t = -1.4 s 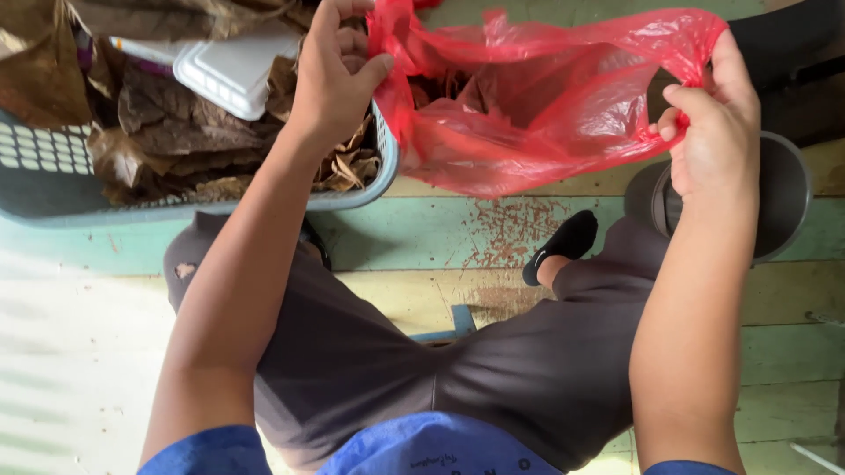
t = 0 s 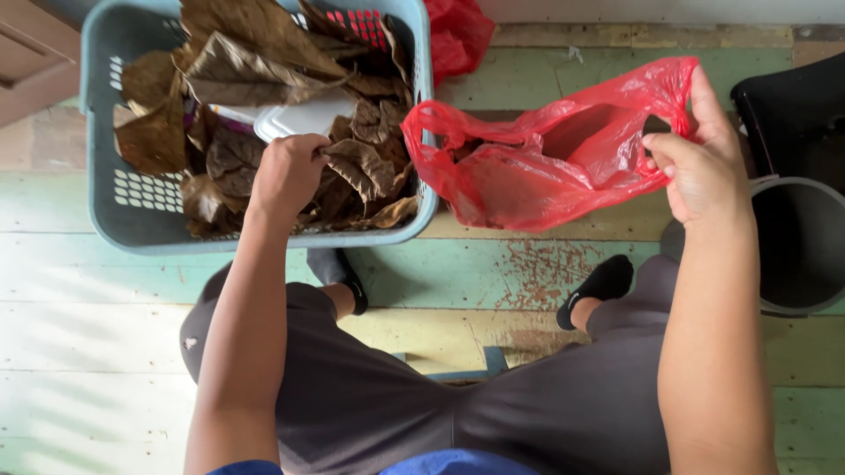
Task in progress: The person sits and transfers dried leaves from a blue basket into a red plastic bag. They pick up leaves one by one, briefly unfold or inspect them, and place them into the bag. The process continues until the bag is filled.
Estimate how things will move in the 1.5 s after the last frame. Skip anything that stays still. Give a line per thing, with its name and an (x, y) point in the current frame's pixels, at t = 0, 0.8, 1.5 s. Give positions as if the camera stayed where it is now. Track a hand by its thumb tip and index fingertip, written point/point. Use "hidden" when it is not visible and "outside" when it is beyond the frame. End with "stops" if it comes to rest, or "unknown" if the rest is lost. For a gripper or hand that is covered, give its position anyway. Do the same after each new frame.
red plastic bag: (554, 152) (540, 165) (538, 170)
dried brown leaf: (359, 168) (298, 37) outside
left hand: (323, 159)/(326, 143) (252, 94)/(238, 76) (257, 65)/(235, 50)
right hand: (649, 142)/(689, 65) (638, 150)/(683, 77) (633, 161)/(689, 71)

